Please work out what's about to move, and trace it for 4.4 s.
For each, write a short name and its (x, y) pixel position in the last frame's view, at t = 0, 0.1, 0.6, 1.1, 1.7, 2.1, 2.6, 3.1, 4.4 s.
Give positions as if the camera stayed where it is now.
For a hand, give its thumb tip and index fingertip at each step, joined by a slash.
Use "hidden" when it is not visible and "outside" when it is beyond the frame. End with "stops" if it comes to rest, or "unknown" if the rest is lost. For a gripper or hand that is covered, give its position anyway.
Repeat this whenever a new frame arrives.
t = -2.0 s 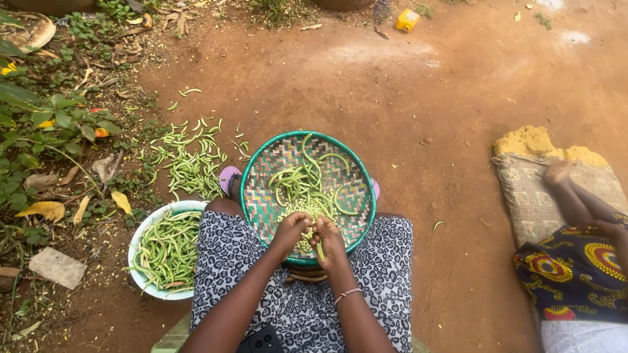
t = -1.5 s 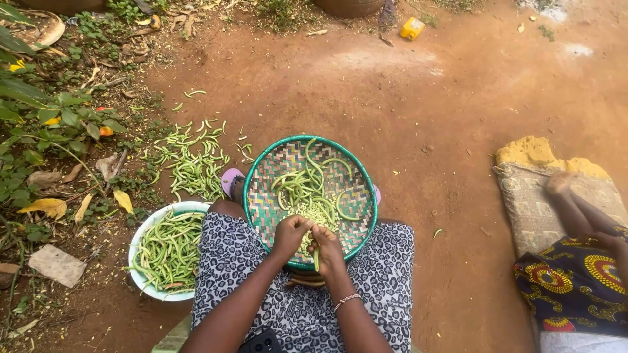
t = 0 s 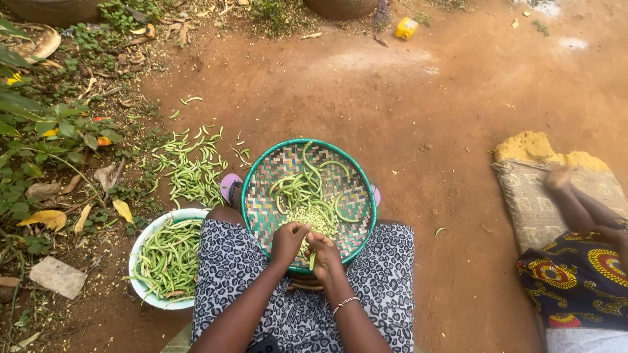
green bean pod: (312, 255) (314, 254) (316, 252) (317, 258) (310, 257) (315, 251) (310, 257) (247, 140) hidden
green bean pod: hidden hidden hidden hidden hidden hidden hidden (338, 209) (330, 220)
left hand: (311, 225)/(309, 231) (311, 226)/(309, 231) (315, 234)/(314, 238) (317, 232)/(315, 236) (302, 225)/(306, 230) (305, 224)/(310, 231) (316, 249)/(315, 253) (255, 197)/(267, 198) (312, 228)/(314, 224)
right hand: (308, 231)/(309, 233) (312, 231)/(312, 233) (319, 232)/(319, 234) (320, 233)/(318, 236) (307, 236)/(303, 242) (307, 238)/(310, 237) (320, 244)/(319, 228) (338, 222)/(337, 217) (338, 219)/(332, 216)

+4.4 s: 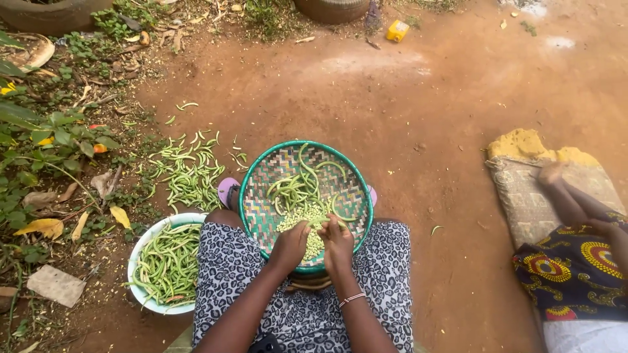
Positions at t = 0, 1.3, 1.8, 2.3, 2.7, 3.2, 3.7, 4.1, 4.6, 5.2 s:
green bean pod: (326, 220) (320, 235) (318, 233) (319, 230) (296, 229) (300, 233) (297, 237) (302, 238) (296, 239) (304, 241)
left hand: (309, 228)/(310, 224) (313, 238)/(316, 239) (313, 231)/(314, 241) (297, 232)/(302, 225) (293, 226)/(300, 214) (296, 222)/(303, 224) (291, 226)/(299, 229) (300, 226)/(301, 229) (299, 225)/(296, 225) (305, 231)/(305, 230)
right hand: (333, 218)/(328, 216) (328, 219)/(321, 219) (326, 222)/(319, 223) (330, 225)/(324, 218) (296, 236)/(296, 234) (300, 237)/(296, 238) (293, 238)/(290, 235) (303, 237)/(300, 238) (299, 235)/(297, 236) (302, 240)/(299, 240)

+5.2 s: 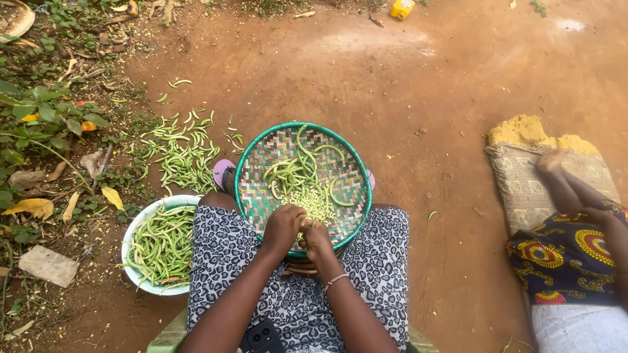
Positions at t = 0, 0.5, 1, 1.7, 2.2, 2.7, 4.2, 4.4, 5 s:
left hand: (304, 215)/(305, 213) (306, 210)/(305, 208) (307, 210)/(303, 206) (298, 212)/(301, 213) (291, 203)/(295, 215) (296, 205)/(295, 215) (301, 212)/(300, 220) (304, 212)/(304, 219) (308, 215)/(306, 214)
right hand: (301, 224)/(298, 223) (311, 211)/(309, 209) (312, 207)/(310, 210) (308, 218)/(300, 222) (307, 216)/(301, 222) (303, 212)/(304, 218) (305, 212)/(305, 218) (310, 211)/(308, 217) (312, 207)/(315, 212)

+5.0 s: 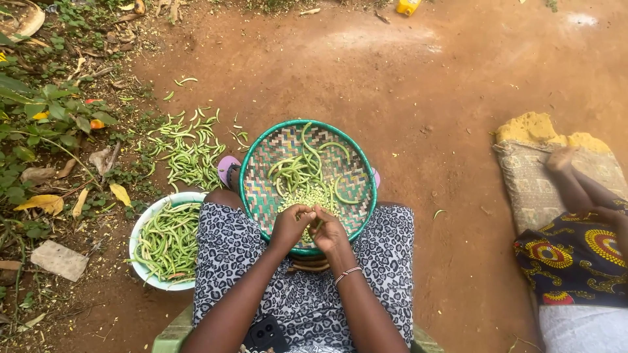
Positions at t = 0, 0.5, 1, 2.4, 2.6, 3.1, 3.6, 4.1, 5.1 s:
left hand: (312, 213)/(310, 212) (303, 214)/(305, 216) (300, 210)/(301, 217) (314, 218)/(313, 224) (315, 220)/(316, 231) (316, 216)/(316, 229) (319, 216)/(320, 231) (310, 214)/(311, 223) (300, 215)/(303, 217)
right hand: (316, 205)/(319, 210) (312, 214)/(312, 218) (303, 216)/(309, 215) (325, 204)/(319, 201) (318, 206)/(311, 208) (323, 201)/(318, 209) (325, 201)/(318, 211) (317, 204)/(310, 206) (310, 212)/(306, 207)

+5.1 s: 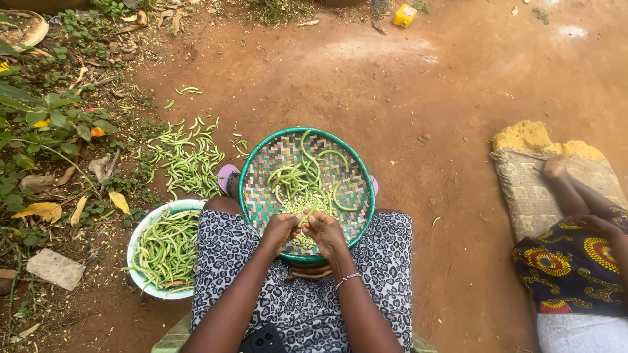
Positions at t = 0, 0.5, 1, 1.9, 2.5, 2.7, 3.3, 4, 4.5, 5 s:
green bean pod: (305, 221) (312, 219) (318, 217) (308, 218) (310, 219) (311, 217) (316, 225) (313, 219) (312, 222) (315, 218)
left hand: (299, 219)/(302, 222) (304, 218)/(303, 221) (292, 209)/(291, 209) (302, 214)/(302, 209) (296, 215)/(291, 215) (296, 213)/(291, 212) (298, 210)/(301, 206) (310, 219)/(309, 223) (309, 222)/(310, 222) (313, 223)/(315, 223)
right hand: (308, 216)/(305, 211) (307, 222)/(313, 215) (319, 221)/(316, 211) (311, 212)/(306, 219) (307, 217)/(305, 218) (300, 219)/(301, 217) (321, 214)/(310, 210) (319, 212)/(317, 206) (317, 213)/(315, 212) (317, 214)/(308, 208)

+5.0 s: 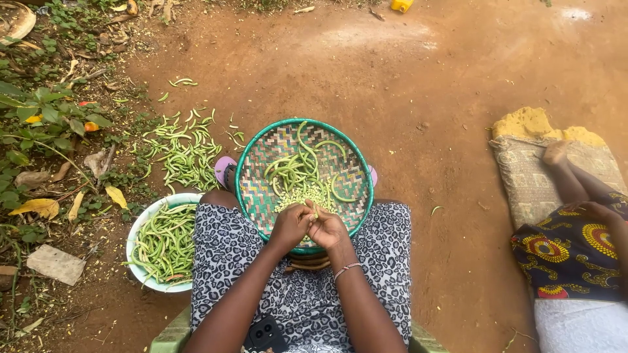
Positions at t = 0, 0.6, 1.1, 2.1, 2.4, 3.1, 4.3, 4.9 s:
green bean pod: (314, 210) (311, 208) (308, 209) (315, 211) (294, 205) (238, 112) (229, 103) (229, 103)
green bean pod: hidden hidden hidden hidden hidden (336, 186) (303, 197) (303, 210)
left hand: (311, 215)/(313, 215) (308, 208)/(312, 209) (299, 209)/(301, 211) (306, 211)/(308, 210) (297, 205)/(300, 204) (263, 189)/(271, 186) (299, 199)/(300, 197) (302, 206)/(302, 207)
right hand: (315, 206)/(306, 200) (317, 204)/(311, 200) (312, 209)/(308, 204) (315, 221)/(317, 212) (317, 212)/(315, 206) (341, 199)/(340, 191) (305, 209)/(302, 210) (308, 214)/(303, 213)

